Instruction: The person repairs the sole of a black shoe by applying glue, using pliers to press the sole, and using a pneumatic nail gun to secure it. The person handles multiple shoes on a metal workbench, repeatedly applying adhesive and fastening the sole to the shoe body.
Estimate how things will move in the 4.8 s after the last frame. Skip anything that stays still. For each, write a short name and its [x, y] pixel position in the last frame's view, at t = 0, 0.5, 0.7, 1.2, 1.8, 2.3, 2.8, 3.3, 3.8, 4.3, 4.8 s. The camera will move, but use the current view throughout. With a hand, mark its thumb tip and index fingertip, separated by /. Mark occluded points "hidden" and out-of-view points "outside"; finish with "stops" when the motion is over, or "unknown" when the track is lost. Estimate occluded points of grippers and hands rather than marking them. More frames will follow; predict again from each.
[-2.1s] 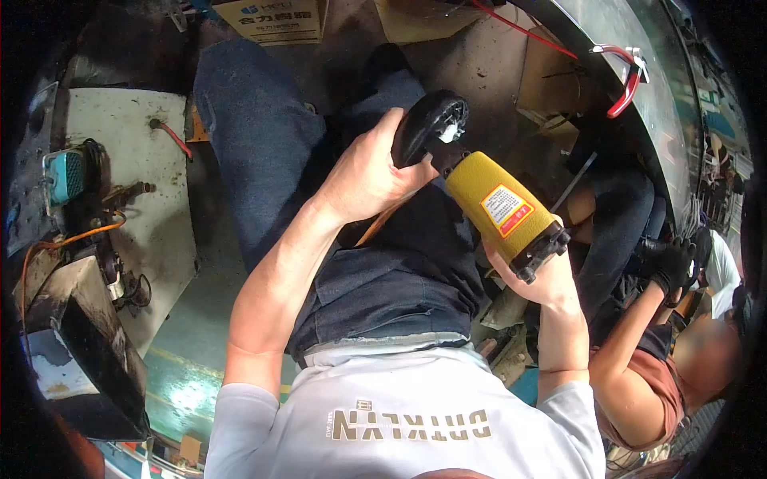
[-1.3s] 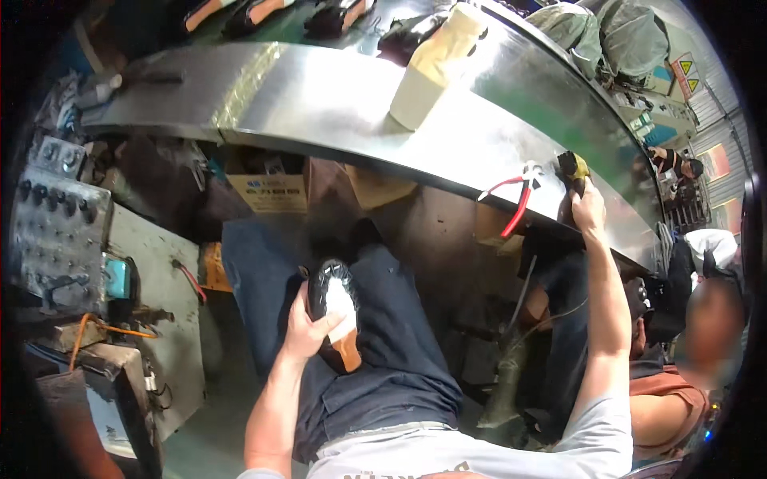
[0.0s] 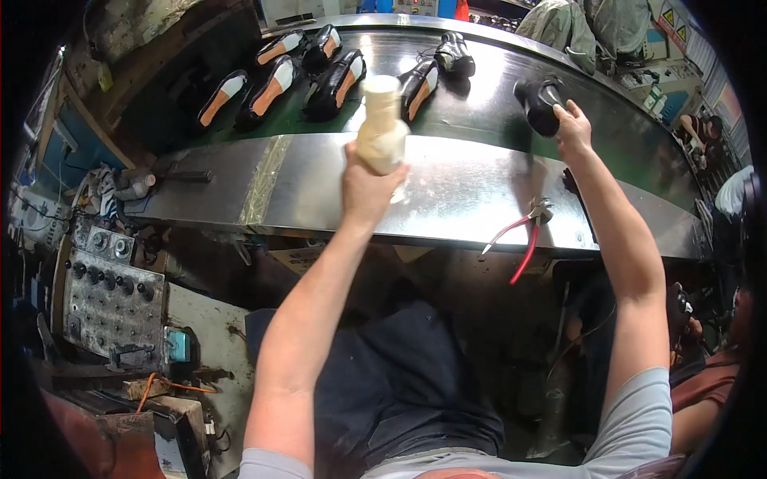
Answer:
black leather shoe: [454, 56] [454, 56] [454, 56] [451, 62] [475, 102] [483, 104] [353, 338] [330, 391] [329, 395] [326, 393] [321, 394]
white plastic glue bottle: [381, 129] [239, 154] [238, 159] [224, 175] [229, 171] [244, 167] [244, 167] hidden hidden hidden hidden
red-handled pliers: [527, 231] [527, 231] [527, 231] [527, 231] [527, 231] [527, 231] [527, 231] [527, 231] [525, 222] [405, 367] [363, 397]
left hand: [407, 165]/[371, 142] [269, 172]/[241, 161] [271, 181]/[236, 168] [270, 189]/[235, 171] [264, 187]/[216, 178] [246, 219]/[200, 210] [362, 333]/[335, 309] [334, 388]/[316, 374] [336, 402]/[309, 375] [332, 392]/[308, 376] [301, 379]/[318, 372]
right hand: [556, 101]/[561, 100] [453, 104]/[457, 109] [458, 85]/[468, 91] [456, 60]/[465, 67] [484, 98]/[490, 111] [493, 131]/[479, 130] [395, 376]/[414, 334] [513, 210]/[517, 192] [526, 226]/[535, 193] [434, 381]/[410, 361] [383, 412]/[370, 391]

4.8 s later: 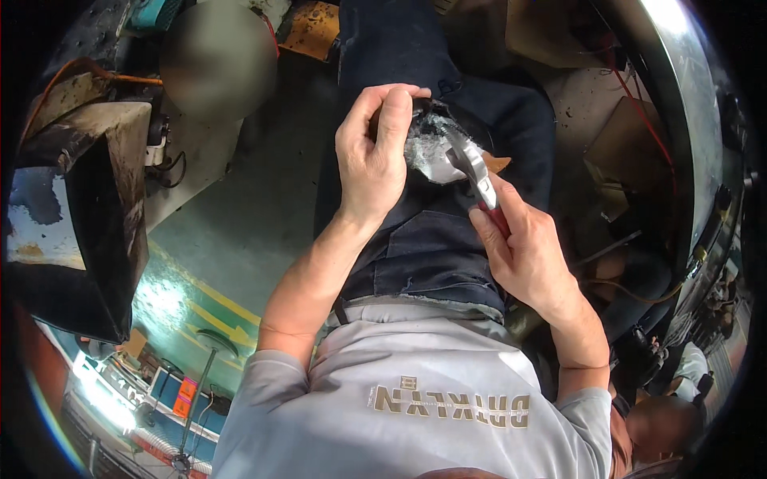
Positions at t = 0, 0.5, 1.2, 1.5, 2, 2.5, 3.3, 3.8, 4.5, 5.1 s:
black leather shoe: [439, 144] [433, 144] [432, 131] [442, 130] [444, 128] [454, 143] [443, 130] [446, 119] [452, 125] [458, 135]
red-handled pliers: [482, 186] [467, 172] [476, 155] [479, 147] [471, 145] [457, 180] [481, 168] [477, 160] [474, 157] [451, 175]
left hand: [392, 92]/[419, 96] [405, 100]/[424, 97] [409, 82]/[427, 88] [416, 75]/[427, 85] [410, 68]/[428, 78] [410, 83]/[427, 90] [444, 105]/[440, 89] [443, 97]/[437, 82] [445, 96]/[440, 81] [453, 106]/[442, 72]
right hand: [477, 220]/[479, 176] [484, 204]/[478, 151] [484, 183]/[482, 148] [484, 173]/[485, 145] [477, 167]/[481, 141] [453, 201]/[461, 172] [472, 204]/[475, 167] [466, 182]/[474, 160] [463, 177]/[472, 157] [450, 206]/[456, 180]

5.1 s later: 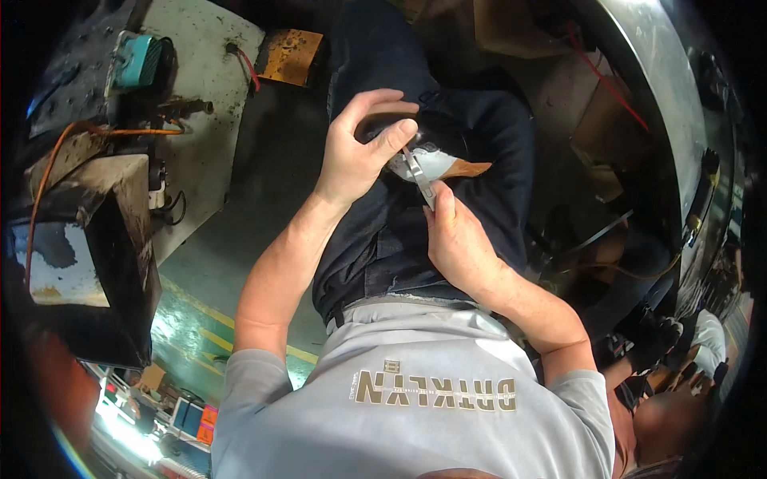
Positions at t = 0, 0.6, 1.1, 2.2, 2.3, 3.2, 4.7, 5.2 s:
black leather shoe: [422, 148] [419, 139] [426, 133] [431, 149] [431, 149] [414, 139] [414, 145] [423, 151]
red-handled pliers: [423, 186] [448, 176] [442, 171] [460, 182] [453, 184] [433, 177] [481, 178] [466, 173]
left hand: [411, 124]/[400, 90] [411, 125]/[395, 92] [415, 117]/[394, 90] [418, 129]/[393, 98] [415, 128]/[391, 99] [382, 110]/[365, 88] [388, 128]/[368, 107] [416, 138]/[393, 112]
right hand: [428, 214]/[430, 189] [437, 202]/[444, 179] [429, 194]/[438, 171] [435, 204]/[442, 200] [430, 202]/[440, 198] [421, 203]/[425, 189] [456, 194]/[451, 160] [449, 205]/[456, 160]

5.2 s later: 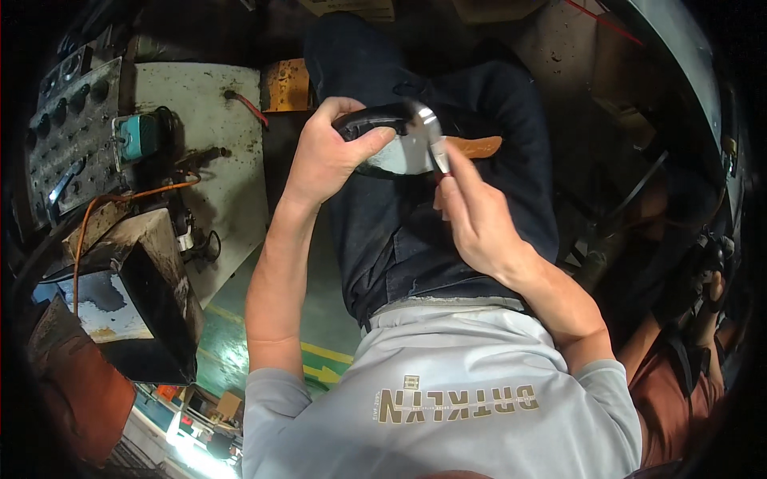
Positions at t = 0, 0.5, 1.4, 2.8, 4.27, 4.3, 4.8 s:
black leather shoe: [405, 140] [400, 137] [404, 139] [539, 194] [560, 169] [561, 178] [584, 178]
red-handled pliers: [436, 150] [426, 145] [429, 138] [683, 35] stops
left hand: [390, 130]/[367, 111] [389, 131]/[364, 109] [334, 122]/[362, 105] [599, 59]/[576, 73] [539, 71]/[553, 75] [540, 68]/[560, 80] [607, 156]/[604, 131]
right hand: [445, 188]/[443, 140] [442, 171]/[437, 128] [434, 186]/[423, 121] [547, 216]/[474, 246] [515, 252]/[537, 192] [530, 261]/[531, 196] [594, 218]/[532, 201]

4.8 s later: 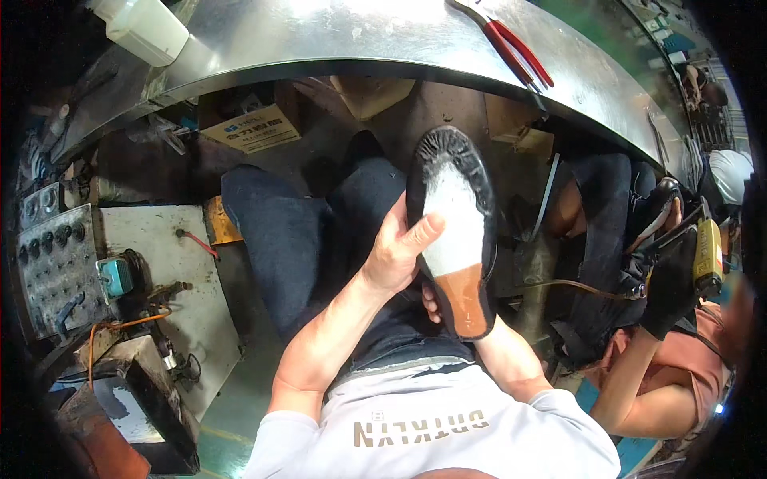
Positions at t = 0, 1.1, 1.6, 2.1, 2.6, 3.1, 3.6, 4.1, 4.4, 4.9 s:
black leather shoe: [453, 234] [373, 240] [438, 187] [581, 28] [594, 17] stops
black leather shoe: hidden outside outside outside outside outside outside outside [229, 121] [265, 275]
red-handled pliers: [506, 43] [506, 43] [506, 43] [506, 43] [506, 43] [506, 43] [506, 43] [506, 43] [506, 43] [501, 19]
left hand: [436, 217]/[448, 189] [291, 192]/[334, 181] [333, 209]/[342, 207] [326, 206]/[335, 205] [337, 211]/[342, 210] [350, 211]/[351, 211] [351, 207]/[353, 206] [320, 165]/[324, 150] [173, 134]/[207, 84] [249, 274]/[244, 246]
right hand: [490, 257]/[425, 269] [466, 340]/[386, 303] [476, 287]/[414, 229] outside outside outside outside [445, 5]/outside [370, 196]/[346, 165] [499, 29]/[518, 17]

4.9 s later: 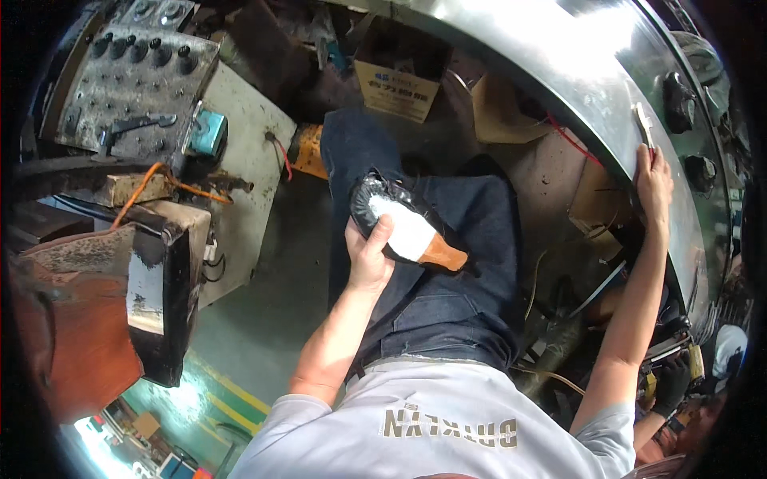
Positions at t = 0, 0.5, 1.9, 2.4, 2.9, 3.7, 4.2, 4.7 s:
black leather shoe: [405, 228] [405, 229] [406, 223] [410, 225] [430, 220] [423, 191] [443, 226] [448, 232]
white plastic glue bottle: outside outside outside outside outside outside [526, 190] [525, 194]
red-handled pliers: [648, 144] [517, 231] [436, 263] [450, 262] [611, 99] [608, 113] [606, 122] [606, 122]
left hand: [387, 218]/[384, 189] [397, 218]/[384, 190] [404, 215]/[385, 195] [403, 219]/[381, 194] [440, 235]/[424, 195] [426, 179]/[416, 163] [456, 196]/[453, 181] [467, 206]/[461, 181]
right hand: [644, 150]/[658, 147] [539, 213]/[495, 223] [434, 269]/[420, 262] [453, 280]/[433, 262] [610, 120]/[621, 105] outside [539, 226]/[534, 157] [562, 218]/[540, 160]

